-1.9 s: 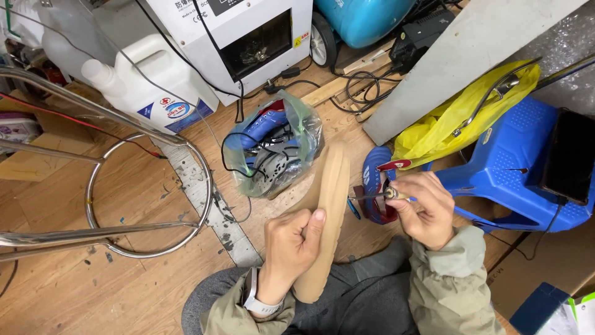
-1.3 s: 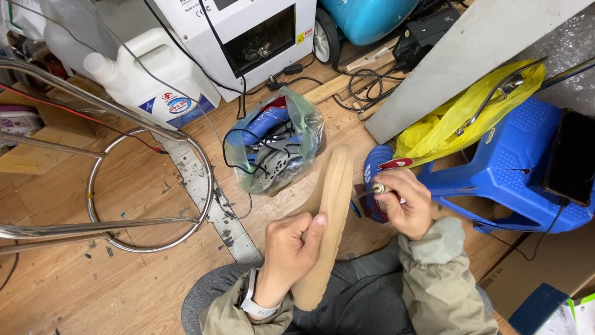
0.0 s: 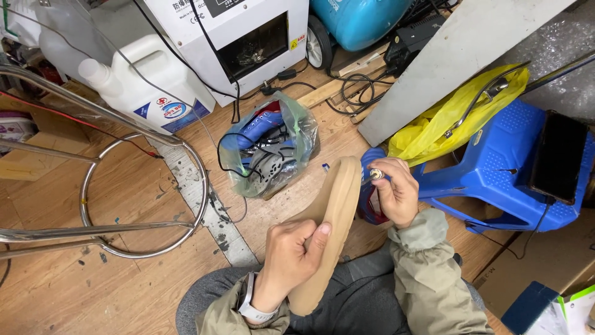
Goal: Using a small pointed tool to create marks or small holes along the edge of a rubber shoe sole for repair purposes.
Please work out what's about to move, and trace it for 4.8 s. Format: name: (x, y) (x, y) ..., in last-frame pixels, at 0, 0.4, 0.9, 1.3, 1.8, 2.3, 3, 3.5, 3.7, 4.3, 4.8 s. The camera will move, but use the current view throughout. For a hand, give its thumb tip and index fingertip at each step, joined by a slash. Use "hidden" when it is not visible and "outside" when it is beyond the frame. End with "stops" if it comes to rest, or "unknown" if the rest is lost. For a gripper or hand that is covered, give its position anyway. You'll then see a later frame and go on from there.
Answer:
tan rubber slide sandal: (331, 233) (333, 233) (338, 236) (336, 233) (330, 224) (325, 222) (316, 219) (315, 217) (313, 216) (308, 212) (298, 206)
small pointed awl with metal handle: (374, 176) (379, 173) (376, 170) (382, 168) (375, 195) (382, 185) (366, 191) (343, 208) (348, 207) (340, 212) (332, 219)
left hand: (325, 225)/(305, 252) (326, 225)/(307, 252) (333, 232)/(312, 256) (329, 229)/(310, 253) (328, 224)/(313, 247) (323, 221)/(308, 245) (303, 213)/(302, 234) (303, 213)/(300, 234) (298, 210)/(300, 228) (287, 204)/(293, 235) (273, 201)/(285, 230)
right hand: (370, 178)/(371, 167) (377, 177)/(378, 165) (373, 174)/(371, 164) (377, 173)/(378, 161) (375, 196)/(375, 183) (387, 184)/(383, 175) (363, 195)/(363, 180) (340, 207)/(339, 200) (344, 210)/(343, 199) (341, 218)/(332, 201) (333, 225)/(327, 209)

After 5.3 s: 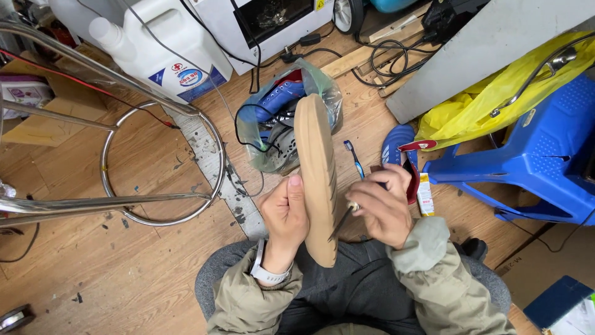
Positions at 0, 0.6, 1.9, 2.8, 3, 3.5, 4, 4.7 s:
tan rubber slide sandal: (316, 181) (311, 179) (327, 184) (328, 186) (329, 185) (332, 188) (336, 193) (338, 192)
small pointed awl with metal handle: (351, 208) (358, 191) (368, 192) (363, 187) (359, 189) (366, 196) (371, 180) (380, 184)
left hand: (292, 175)/(302, 209) (283, 176)/(296, 205) (304, 181)/(309, 212) (303, 183)/(310, 214) (304, 183)/(311, 214) (308, 183)/(315, 213) (313, 186)/(316, 219) (319, 187)/(318, 220)
right hand: (354, 214)/(341, 195) (360, 198)/(351, 180) (371, 201)/(358, 178) (367, 196)/(355, 178) (361, 196)/(350, 178) (368, 206)/(357, 184) (372, 188)/(365, 170) (378, 191)/(371, 171)

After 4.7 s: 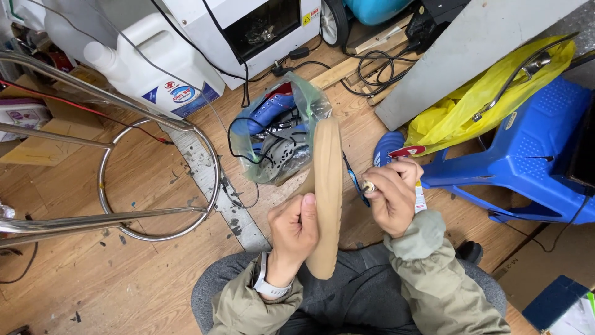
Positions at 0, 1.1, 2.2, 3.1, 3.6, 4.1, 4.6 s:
tan rubber slide sandal: (325, 197) (332, 202) (348, 202) (355, 202) (308, 191) (301, 191) (323, 196)
small pointed awl with metal handle: (366, 188) (366, 183) (407, 155) (385, 156) (359, 201) (362, 185) (363, 186)
left hand: (307, 193)/(308, 225) (318, 194)/(314, 226) (331, 217)/(318, 238) (364, 229)/(343, 198) (332, 203)/(312, 209) (327, 208)/(305, 211) (343, 220)/(315, 220)
right hand: (364, 195)/(358, 176) (366, 190)/(361, 171) (401, 163)/(403, 148) (392, 161)/(380, 156) (361, 209)/(356, 191) (365, 193)/(358, 180) (359, 194)/(358, 179)

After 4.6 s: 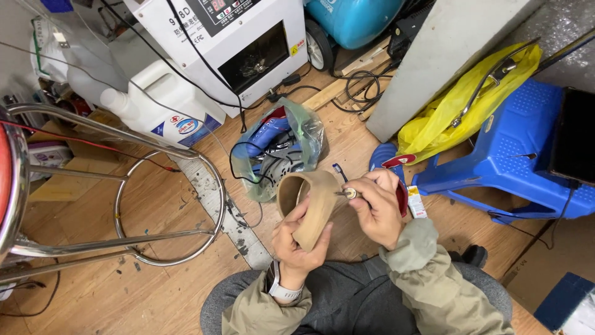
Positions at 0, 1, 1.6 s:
tan rubber slide sandal: (312, 205) (334, 247) (329, 243)
small pointed awl with metal handle: (348, 194) (371, 184) (368, 181)
left hand: (332, 224)/(307, 226) (295, 209)/(295, 186) (302, 209)/(301, 185)
right hand: (345, 201)/(344, 188) (372, 189)/(366, 173) (368, 187)/(364, 172)

